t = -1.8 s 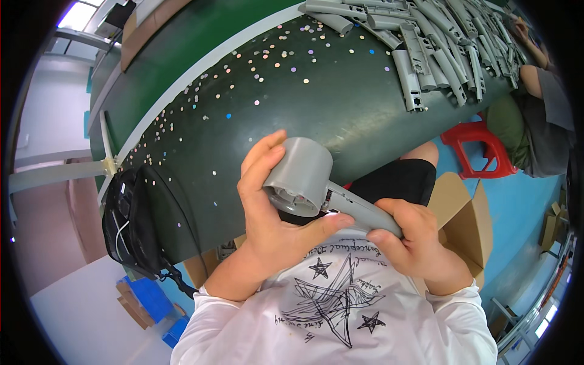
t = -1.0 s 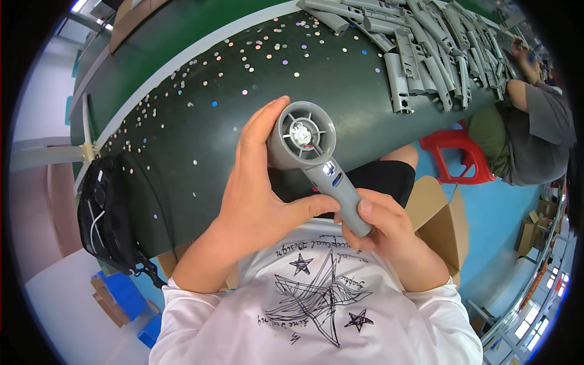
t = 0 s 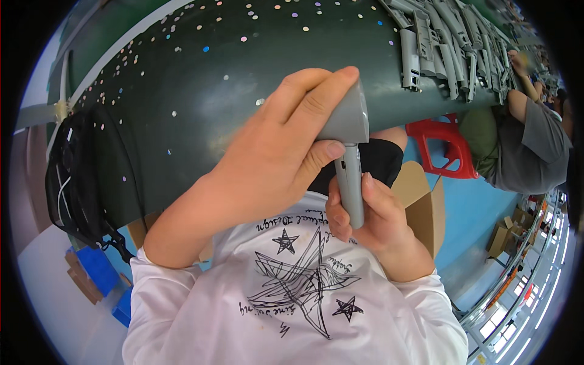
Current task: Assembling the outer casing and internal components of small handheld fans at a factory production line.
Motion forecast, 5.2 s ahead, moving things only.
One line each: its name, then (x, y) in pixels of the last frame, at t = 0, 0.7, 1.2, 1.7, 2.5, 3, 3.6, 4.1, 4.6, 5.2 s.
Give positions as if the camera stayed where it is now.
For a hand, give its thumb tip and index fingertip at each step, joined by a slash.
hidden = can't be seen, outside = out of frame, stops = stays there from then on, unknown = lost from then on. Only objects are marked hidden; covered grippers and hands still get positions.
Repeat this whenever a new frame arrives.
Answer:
gray handheld fan: (347, 146) (348, 153) (332, 161) (322, 164) (317, 146) (325, 87) outside outside outside outside
left hand: (333, 141)/(348, 77) (360, 185)/(323, 61) (340, 184)/(316, 76) (329, 173)/(304, 86) (316, 177)/(253, 64) (335, 125)/(252, 5) (362, 37)/(357, 38) (374, 39)/(373, 42) (376, 45)/(375, 52) (376, 44)/(376, 52)
right hand: (371, 168)/(335, 201) (371, 171)/(341, 191) (339, 201)/(329, 191) (333, 200)/(325, 183) (350, 199)/(371, 150) (365, 178)/(391, 111) outside outside outside outside

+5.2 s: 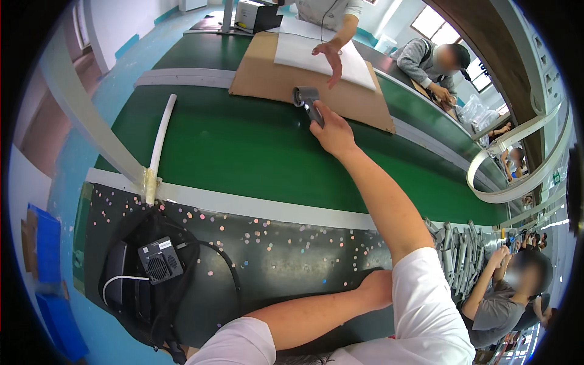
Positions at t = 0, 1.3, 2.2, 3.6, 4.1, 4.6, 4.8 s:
gray handheld fan: (309, 103) (327, 73) hidden hidden hidden hidden hidden
left hand: (399, 288)/(396, 287) (388, 285)/(392, 276) (374, 319)/(373, 314) (373, 315)/(368, 312) stops
right hand: (314, 123)/(317, 103) (308, 109)/(320, 95) (365, 240)/(360, 235) (351, 243)/(347, 239) unknown

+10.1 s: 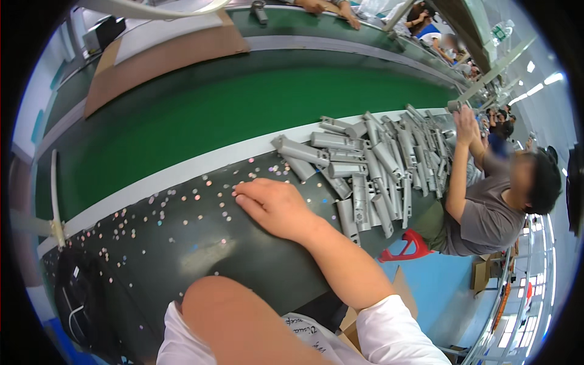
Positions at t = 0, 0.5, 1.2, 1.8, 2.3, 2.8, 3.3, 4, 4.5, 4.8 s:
gray handheld fan with blue battery: hidden (380, 86) (380, 86) (380, 86) (380, 86) (380, 86) (380, 86) (380, 86) (355, 88) (348, 116)
right hand: (241, 199)/(238, 191) (245, 199)/(242, 191) (241, 199)/(239, 191) (239, 199)/(238, 191) (243, 199)/(240, 191) (249, 199)/(246, 190) (248, 196)/(247, 188) (294, 131)/(289, 118) (364, 94)/(365, 88) (347, 137)/(355, 116)

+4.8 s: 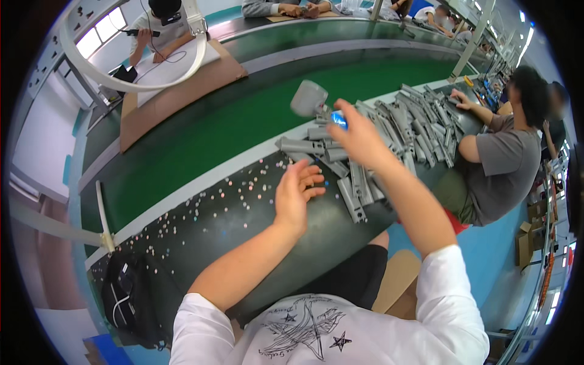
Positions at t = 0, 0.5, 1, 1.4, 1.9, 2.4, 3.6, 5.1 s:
gray handheld fan with blue battery: (321, 108) (253, 244) (266, 265) (251, 285) (259, 292) (252, 284) (275, 281) (277, 301)
gray plastic handle cover: (359, 181) (359, 181) (331, 177) (295, 233) (289, 235) (309, 247) (288, 295) (303, 307)
left hand: (292, 167)/(309, 164) (244, 249)/(261, 232) (248, 266)/(277, 253) (243, 286)/(270, 270) (246, 295)/(274, 278) (242, 285)/(269, 270) (266, 287)/(286, 268) (285, 318)/(214, 265)
right hand: (329, 126)/(335, 106) (325, 229)/(332, 203) (339, 190)/(339, 177) (323, 223)/(302, 222) (291, 256)/(287, 236) (312, 279)/(306, 255) (303, 319)/(290, 312) (325, 315)/(322, 294)

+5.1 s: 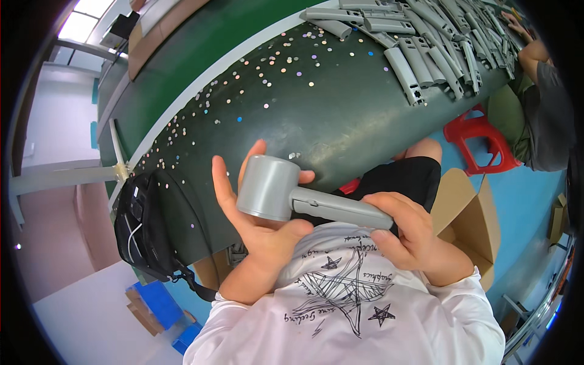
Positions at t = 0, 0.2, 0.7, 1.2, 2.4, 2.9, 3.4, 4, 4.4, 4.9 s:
gray handheld fan with blue battery: (301, 198) (308, 209) (318, 215) (331, 186) (346, 199) (352, 200) (346, 187) (349, 199) (311, 135) (343, 175)
gray plastic handle cover: (341, 214) (350, 225) (356, 230) (357, 202) (363, 217) (366, 220) (358, 220) (360, 208) (362, 201) (363, 192)
left hand: (312, 229)/(220, 155) (335, 244)/(224, 166) (346, 237)/(251, 189) (336, 210)/(276, 136) (349, 227)/(302, 147) (359, 223)/(319, 142) (358, 203)/(321, 123) (375, 247)/(377, 229) (331, 185)/(321, 130) (350, 200)/(308, 120)
right hand: (372, 231)/(370, 197) (372, 242)/(377, 202) (366, 242)/(377, 217) (377, 215)/(360, 209) (379, 229)/(361, 190) (376, 211)/(354, 222) (365, 205)/(336, 207) (327, 198)/(317, 177) (320, 165)/(311, 128) (363, 197)/(344, 174)

